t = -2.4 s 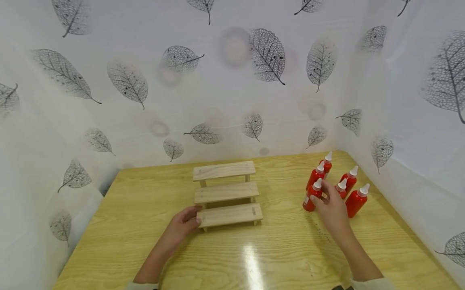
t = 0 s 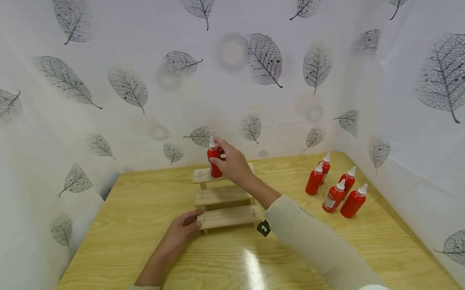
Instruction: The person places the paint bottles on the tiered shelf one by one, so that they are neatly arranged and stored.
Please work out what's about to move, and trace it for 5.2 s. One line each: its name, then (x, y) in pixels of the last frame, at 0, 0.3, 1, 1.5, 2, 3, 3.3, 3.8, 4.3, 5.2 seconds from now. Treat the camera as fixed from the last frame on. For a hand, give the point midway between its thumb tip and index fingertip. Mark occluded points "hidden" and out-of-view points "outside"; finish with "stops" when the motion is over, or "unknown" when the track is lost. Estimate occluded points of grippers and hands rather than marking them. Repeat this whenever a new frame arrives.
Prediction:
red paint bottle with white cap: (354, 203) (354, 203) (354, 203) (354, 203) (354, 203) (359, 202) (366, 193) (330, 177) (274, 164) (236, 158)
right hand: (210, 149) (214, 149) (277, 160) (351, 169) (371, 188) (369, 188) (378, 180) (336, 164) (277, 151) (233, 146)

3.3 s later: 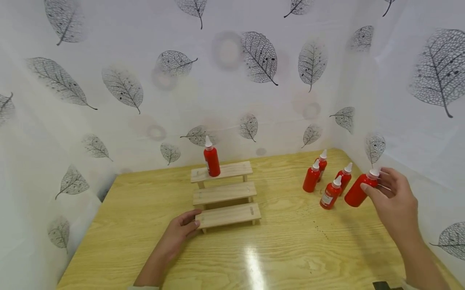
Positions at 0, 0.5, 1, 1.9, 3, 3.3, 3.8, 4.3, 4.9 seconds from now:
red paint bottle with white cap: (361, 189) (325, 174) (270, 162) (232, 157) stops
right hand: (373, 176) (332, 161) (273, 149) (229, 145) (247, 144) (269, 153) (323, 164) (343, 180) (335, 184)

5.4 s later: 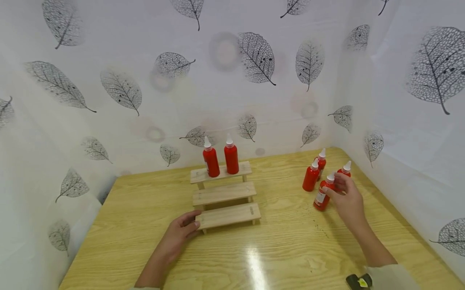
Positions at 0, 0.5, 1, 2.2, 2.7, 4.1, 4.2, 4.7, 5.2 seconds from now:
red paint bottle with white cap: (324, 194) (308, 188) (274, 185) (221, 182) (212, 180) stops
right hand: (329, 180) (310, 175) (275, 173) (216, 172) (207, 171) (284, 166) (294, 165) (341, 164) (348, 168)

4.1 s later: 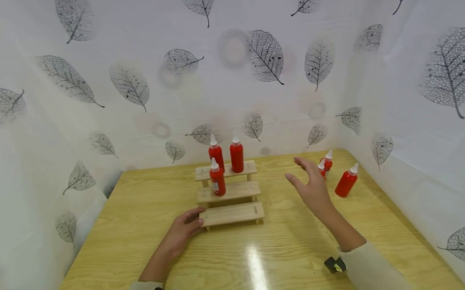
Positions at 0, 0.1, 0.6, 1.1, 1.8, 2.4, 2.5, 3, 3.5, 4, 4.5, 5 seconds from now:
red paint bottle with white cap: (347, 182) (347, 182) (347, 182) (347, 182) (346, 182) (333, 183) (331, 183) (310, 183) (271, 180) (248, 178) (240, 176) (240, 177)
right hand: (290, 166) (300, 166) (348, 166) (356, 171) (352, 170) (337, 171) (335, 170) (312, 172) (272, 170) (246, 169) (237, 167) (237, 168)

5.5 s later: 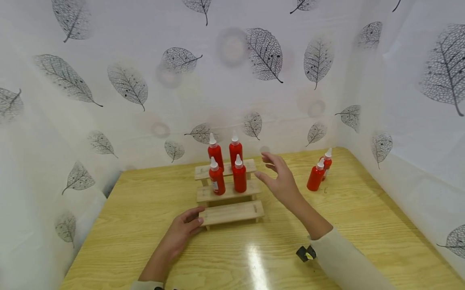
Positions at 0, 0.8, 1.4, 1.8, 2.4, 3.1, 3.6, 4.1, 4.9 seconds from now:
red paint bottle with white cap: (315, 176) (315, 176) (316, 177) (315, 177) (308, 178) (281, 185) (252, 196) (227, 203) (218, 203)
right hand: (258, 163) (319, 162) (320, 166) (320, 165) (311, 167) (283, 176) (252, 187) (224, 194) (215, 196)

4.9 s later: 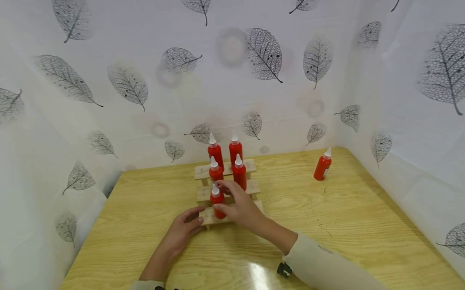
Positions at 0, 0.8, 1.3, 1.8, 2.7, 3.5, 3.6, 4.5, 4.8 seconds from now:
red paint bottle with white cap: (323, 166) (323, 166) (323, 166) (323, 166) (321, 167) (316, 170) (313, 169) (274, 180) (261, 189)
right hand: (215, 195) (263, 179) (294, 164) (318, 155) (328, 155) (323, 156) (320, 156) (279, 169) (265, 178)

